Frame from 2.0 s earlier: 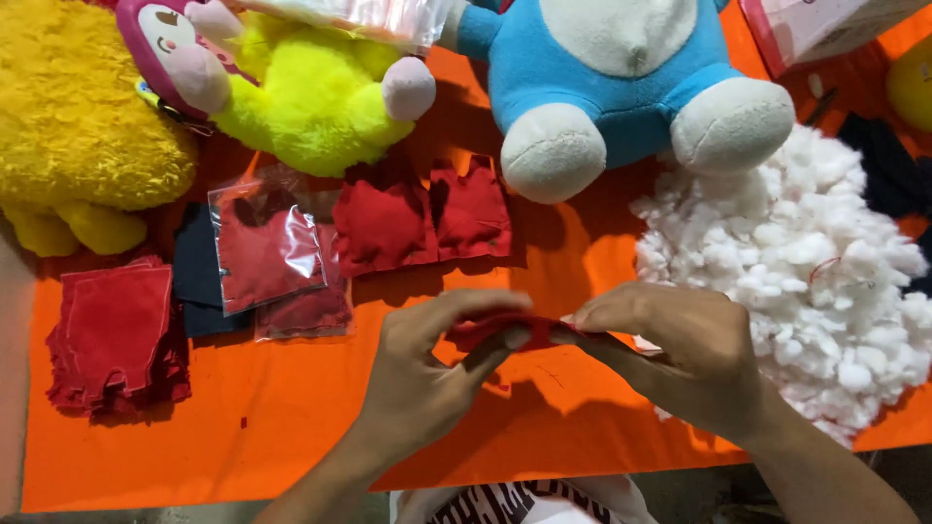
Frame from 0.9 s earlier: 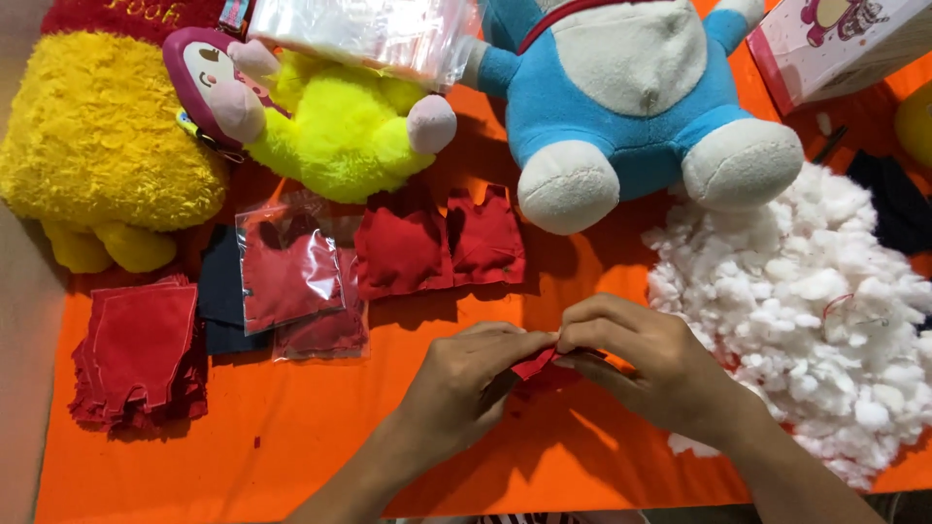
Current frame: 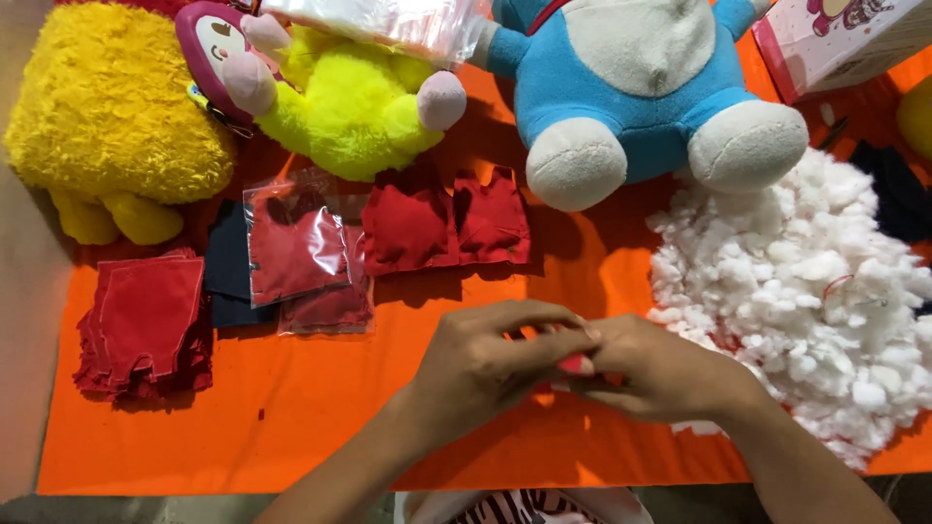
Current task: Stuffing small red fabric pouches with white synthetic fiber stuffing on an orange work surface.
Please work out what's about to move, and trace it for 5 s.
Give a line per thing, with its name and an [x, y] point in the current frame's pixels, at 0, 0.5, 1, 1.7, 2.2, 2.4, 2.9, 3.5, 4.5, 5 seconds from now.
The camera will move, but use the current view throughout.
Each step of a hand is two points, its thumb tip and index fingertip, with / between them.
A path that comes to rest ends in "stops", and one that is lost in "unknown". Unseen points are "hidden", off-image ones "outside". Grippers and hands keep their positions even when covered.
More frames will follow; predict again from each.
red fabric pouch: [568, 360] [591, 306] [599, 323] [585, 312] [589, 313] [586, 322] [564, 323] [574, 316] [736, 403] [735, 420]
left hand: [571, 359]/[593, 338] [564, 315]/[568, 250] [565, 340]/[578, 293] [555, 337]/[561, 273] [561, 335]/[575, 274] [561, 339]/[576, 279] [550, 327]/[575, 307] [559, 316]/[571, 309] [739, 393]/[737, 380] [735, 410]/[726, 404]
right hand: [559, 391]/[556, 388] [586, 349]/[577, 317] [592, 359]/[588, 349] [576, 358]/[558, 313] [581, 360]/[557, 343] [575, 367]/[565, 364] [585, 368]/[550, 346] [823, 430]/[812, 378] [794, 378]/[810, 368] [776, 434]/outside

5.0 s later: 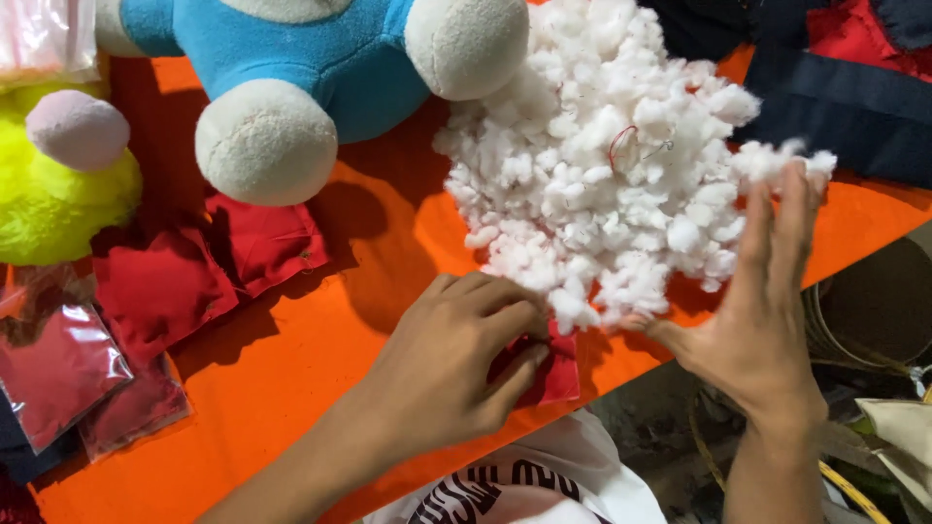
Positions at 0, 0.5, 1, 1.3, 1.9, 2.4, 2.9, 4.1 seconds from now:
red fabric pouch: [542, 364] [553, 347] [603, 422] [560, 429] [478, 381] [381, 384] [366, 374] [336, 333]
clump of white stuffing: [783, 164] [783, 164] [808, 172] [772, 193] hidden hidden hidden hidden
left hand: [538, 354]/[532, 349] [549, 336]/[548, 327] [613, 392]/[612, 392] [567, 403]/[570, 400] [483, 359]/[491, 351] [380, 358]/[390, 348] [362, 351]/[380, 337] [313, 321]/[326, 316]
right hand: [619, 336]/[760, 182] [648, 278]/[668, 140] [784, 195]/[768, 158] [754, 196]/[808, 168] [622, 325]/[614, 301] [533, 288]/[526, 288] [547, 298]/[490, 295] [404, 238]/[396, 237]

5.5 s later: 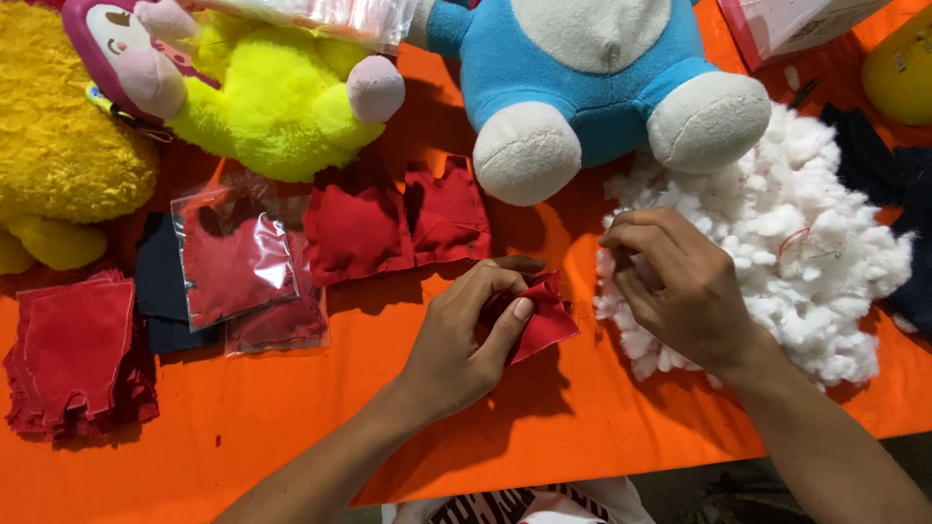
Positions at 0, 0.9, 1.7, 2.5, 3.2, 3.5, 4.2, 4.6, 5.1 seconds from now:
red fabric pouch: [530, 316] [535, 322] [532, 328] [525, 312] [521, 314] [521, 311] [553, 330] [568, 269] [570, 305]
small tuft of white stuffing: [615, 221] [589, 260] [572, 296] [568, 285] [559, 298] [553, 287] hidden hidden hidden
left hand: [525, 301]/[527, 301] [533, 310]/[531, 303] [531, 308]/[513, 307] [545, 324]/[523, 295] [545, 331]/[530, 301] [544, 325]/[531, 295] [536, 357]/[577, 300] [529, 311]/[530, 242] [546, 333]/[561, 295]
right hand: [613, 245]/[603, 243] [617, 273]/[591, 262] [595, 298]/[574, 284] [581, 290]/[571, 281] [569, 317]/[564, 298] [557, 338]/[551, 294] [564, 358]/[546, 338] [592, 291]/[580, 262] [558, 358]/[560, 358]

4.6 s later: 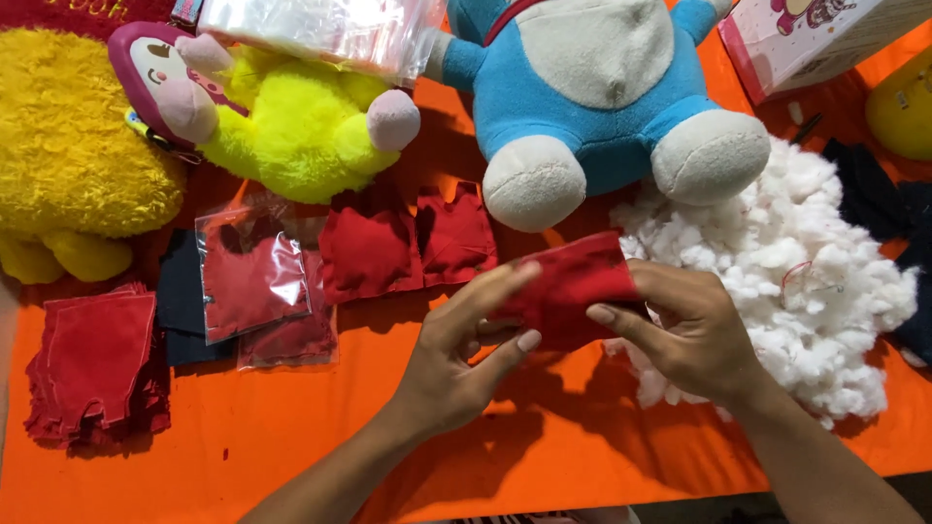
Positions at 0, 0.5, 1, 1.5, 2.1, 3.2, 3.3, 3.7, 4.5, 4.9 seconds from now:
red fabric pouch: [571, 294] [573, 330] [572, 303] [576, 317] [583, 291] [583, 304] [585, 298] [582, 297] [576, 299] [571, 310]
left hand: [532, 335]/[535, 268] [548, 356]/[564, 320] [541, 344]/[556, 306] [530, 352]/[564, 317] [530, 331]/[549, 296] [523, 355]/[564, 292] [525, 350]/[559, 287] [533, 340]/[552, 281] [531, 336]/[547, 284] [526, 347]/[563, 310]
right hand: [594, 316]/[584, 288] [560, 381]/[562, 381] [572, 350]/[570, 317] [579, 365]/[562, 359] [569, 343]/[565, 330] [583, 354]/[586, 361] [580, 353]/[580, 354] [574, 346]/[589, 354] [571, 348]/[591, 349] [572, 356]/[560, 357]

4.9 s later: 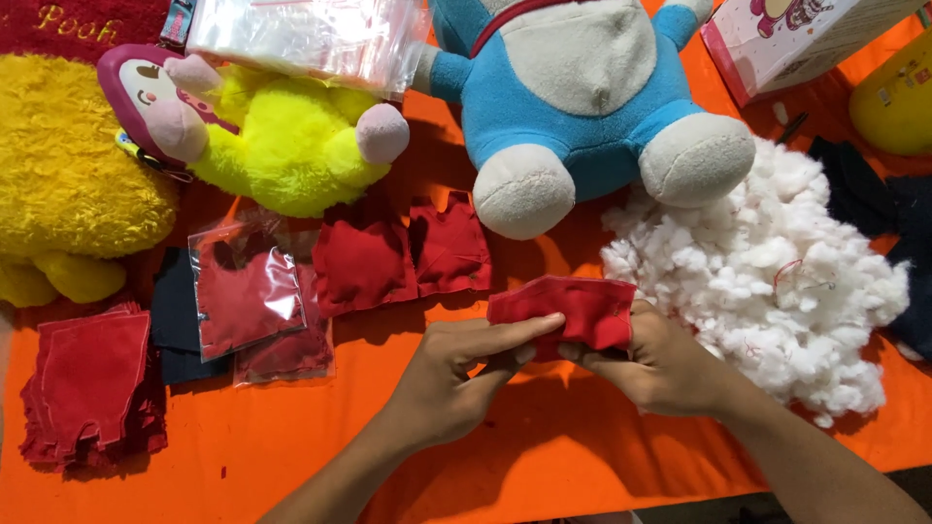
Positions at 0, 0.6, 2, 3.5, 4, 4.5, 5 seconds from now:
red fabric pouch: [565, 316] [565, 329] [547, 325] [513, 312] [528, 331] stops
left hand: [521, 355]/[556, 317] [522, 369]/[563, 323] [542, 362]/[544, 309] [496, 306]/[496, 299] [514, 324]/[516, 316] stops
right hand: [568, 362]/[556, 363] [567, 367]/[538, 356] [574, 366]/[551, 348] [607, 319]/[578, 299] [584, 311]/[573, 301] [590, 314]/[575, 293] [592, 316]/[577, 297]

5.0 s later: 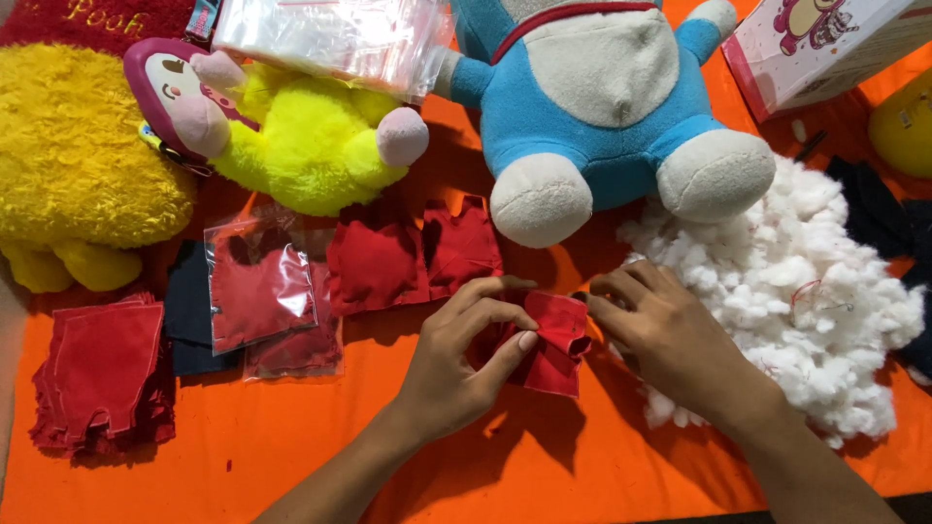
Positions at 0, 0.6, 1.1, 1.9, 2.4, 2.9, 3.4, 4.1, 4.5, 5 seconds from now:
red fabric pouch: [540, 342] [539, 344] [541, 345] [541, 343] [541, 341] [543, 345] [534, 335] [541, 340] [536, 337] [534, 323]
small tuft of white stuffing: hidden hidden [581, 293] [590, 289] [587, 288] [585, 291] [585, 287] [574, 315] hidden hidden
left hand: [530, 336]/[531, 329] [532, 336]/[532, 329] [533, 336]/[532, 331] [527, 335]/[532, 328] [525, 333]/[529, 326] [528, 335]/[532, 329] [520, 328]/[522, 321] [529, 330]/[528, 322] [526, 331]/[530, 323] [544, 343]/[520, 283]
right hand: [602, 327]/[589, 307] [597, 310]/[584, 294] [588, 319]/[581, 294] [608, 296]/[602, 280] [621, 286]/[610, 276] [589, 303]/[592, 292] [604, 293]/[605, 285] [579, 314]/[573, 307] [581, 343]/[551, 326] [598, 325]/[570, 301]

